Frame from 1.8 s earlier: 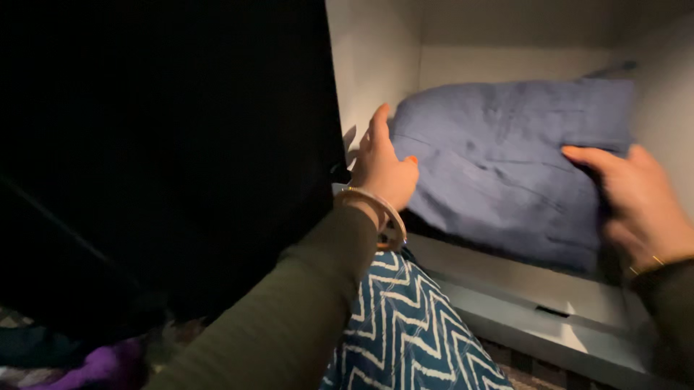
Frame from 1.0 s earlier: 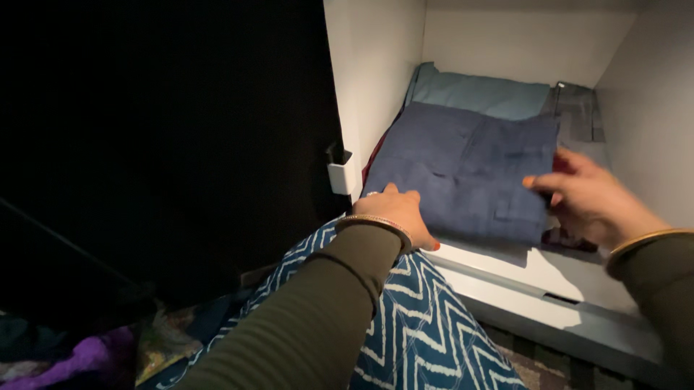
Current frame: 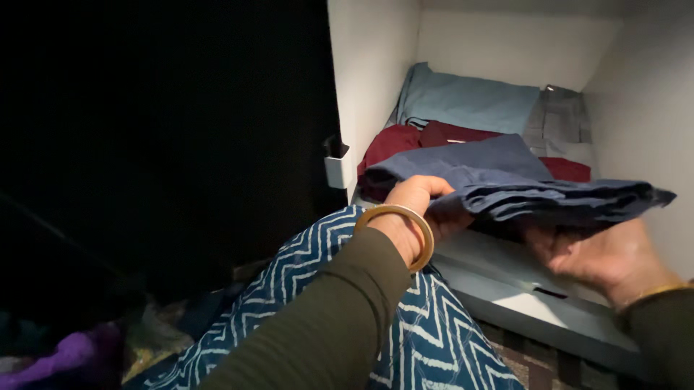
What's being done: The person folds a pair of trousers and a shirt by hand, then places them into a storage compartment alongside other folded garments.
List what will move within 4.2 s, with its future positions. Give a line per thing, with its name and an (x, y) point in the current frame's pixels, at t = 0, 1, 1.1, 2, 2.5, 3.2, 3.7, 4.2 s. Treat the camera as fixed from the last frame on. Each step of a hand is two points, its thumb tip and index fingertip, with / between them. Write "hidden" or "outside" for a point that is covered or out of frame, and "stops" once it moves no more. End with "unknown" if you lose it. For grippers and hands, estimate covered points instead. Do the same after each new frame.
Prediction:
folded slate-blue trousers: (504, 184) (471, 146) (469, 150) hidden hidden hidden hidden hidden
left hand: (451, 183)/(456, 186) (406, 223)/(419, 164) (408, 216)/(417, 166) (395, 235)/(390, 200) outside/(110, 306) outside unknown
right hand: (597, 175)/(541, 184) (521, 177)/(526, 176) (519, 190)/(538, 184) (389, 221)/(384, 196) outside/(68, 364) outside outside outside

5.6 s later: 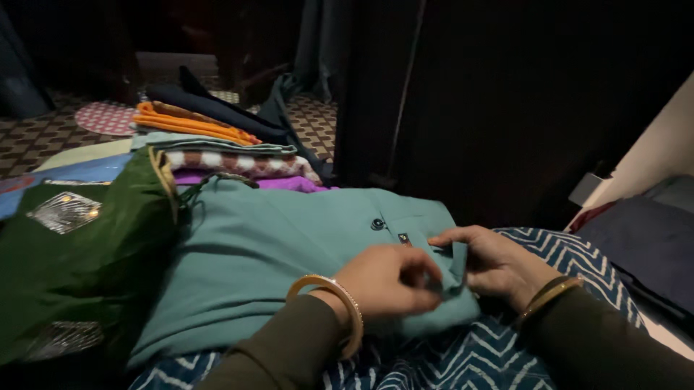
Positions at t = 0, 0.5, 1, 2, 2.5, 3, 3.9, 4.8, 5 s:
light teal trousers: (298, 255) (275, 274) (285, 278) (336, 269) (352, 276) (380, 263) (406, 267) (409, 284) (407, 282)
left hand: (426, 303)/(439, 275) (404, 265)/(404, 255) (391, 280)/(407, 258) (513, 272)/(501, 263) (536, 317)/(535, 290) (519, 332)/(524, 285) (422, 317)/(421, 300) (394, 304)/(423, 292) (396, 299)/(418, 287)
right hand: (438, 238)/(426, 247) (441, 218)/(400, 255) (418, 275)/(405, 277) (546, 230)/(538, 193) (587, 217)/(555, 223) (616, 255)/(635, 227) (545, 266)/(548, 240) (640, 271)/(680, 281) (676, 257)/(679, 272)

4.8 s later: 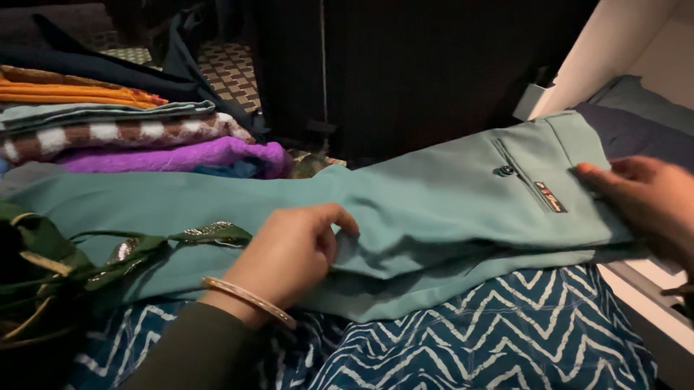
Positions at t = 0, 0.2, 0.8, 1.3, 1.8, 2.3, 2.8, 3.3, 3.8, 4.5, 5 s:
light teal trousers: (352, 227) (352, 226) (345, 225) (343, 223) (341, 226) (347, 223) (343, 230) (346, 245) (305, 248) (288, 226) (298, 232)
dark green embroidered garment: (41, 284) (41, 284) (41, 284) (41, 284) (41, 284) (41, 284) (41, 284) (41, 284) outside outside outside
left hand: (318, 252)/(351, 235) (321, 246)/(346, 231) (433, 255)/(410, 210) (403, 260)/(390, 221) (397, 261)/(384, 223) (384, 254)/(357, 212) (371, 253)/(348, 200) (314, 232)/(298, 192) (126, 224)/(96, 214) outside outside
right hand: (580, 178)/(619, 182) (615, 159)/(619, 174) (464, 183)/(490, 149) (467, 191)/(483, 156) (461, 191)/(477, 158) (440, 217)/(447, 174) (384, 193)/(384, 165) (314, 254)/(290, 226) (177, 241)/(175, 178) (150, 262)/(139, 231) (161, 262)/(150, 233)

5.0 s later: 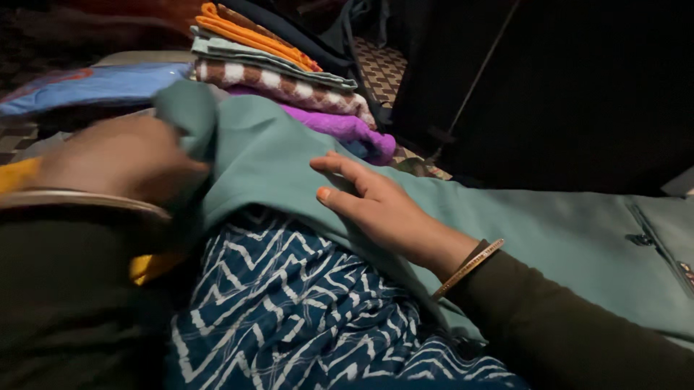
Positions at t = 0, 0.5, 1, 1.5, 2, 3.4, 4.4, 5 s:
light teal trousers: (423, 217) (421, 214) (446, 227) (436, 234) (463, 249) (565, 262) (531, 255) (572, 259)
left hand: (184, 148)/(164, 141) (208, 125)/(193, 118) (385, 149)/(363, 125) (347, 173)/(316, 142) (436, 224)/(430, 195) (397, 170)/(409, 156) (387, 200)/(372, 159) (461, 166)/(447, 169)
right hand: (324, 191)/(312, 163) (324, 198)/(316, 170) (456, 146)/(385, 154) (428, 167)/(448, 165) (449, 144)/(410, 173) outside outside (671, 204)/(655, 185)

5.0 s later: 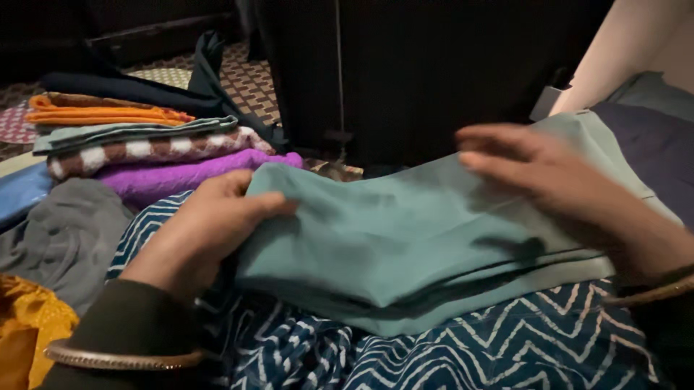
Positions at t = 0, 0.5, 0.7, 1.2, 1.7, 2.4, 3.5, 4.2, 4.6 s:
light teal trousers: (423, 233) (530, 200) (521, 202) (519, 211) (545, 237) (542, 238) (550, 226) (537, 230) (531, 243)
left hand: (297, 194)/(296, 197) (645, 126)/(621, 120) (633, 217)/(625, 185) (439, 188)/(434, 200) (486, 203)/(418, 186) (495, 254)/(411, 203) (471, 260)/(428, 201) (606, 251)/(579, 192) (623, 262)/(571, 194)
right hand: (476, 156)/(472, 140) (687, 98)/(592, 129) (607, 158)/(582, 163) (600, 159)/(609, 173) (636, 217)/(631, 235) (653, 176)/(648, 193) (614, 124)/(608, 140) (582, 151)/(574, 138) (568, 181)/(560, 158)

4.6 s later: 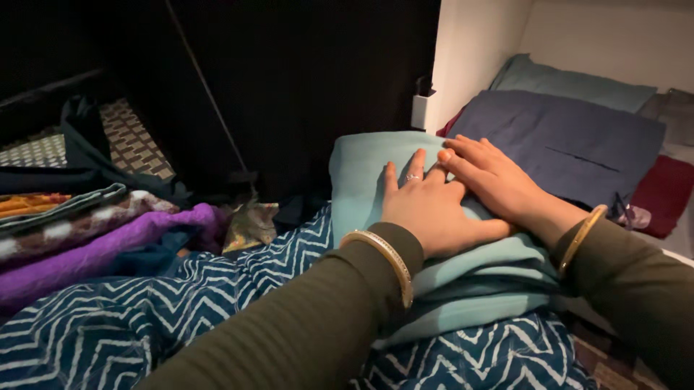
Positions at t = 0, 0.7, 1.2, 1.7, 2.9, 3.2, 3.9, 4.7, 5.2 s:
light teal trousers: (439, 233) (448, 220) (448, 225) (423, 218) (439, 201) (445, 239) (442, 235) (424, 240) (434, 239)
left hand: (507, 234)/(458, 181) (535, 251)/(477, 172) (436, 222)/(392, 181) (390, 151)/(402, 183) (333, 200)/(351, 195) (349, 230)/(344, 236) (347, 245)/(344, 232) (337, 250)/(341, 235) (321, 245)/(346, 254)
right hand: (454, 169)/(444, 148) (479, 172)/(473, 148) (502, 192)/(495, 217) (420, 158)/(440, 147) (508, 144)/(498, 148) (479, 176)/(511, 145) (458, 198)/(480, 152) (445, 193)/(464, 171) (472, 182)/(486, 204)

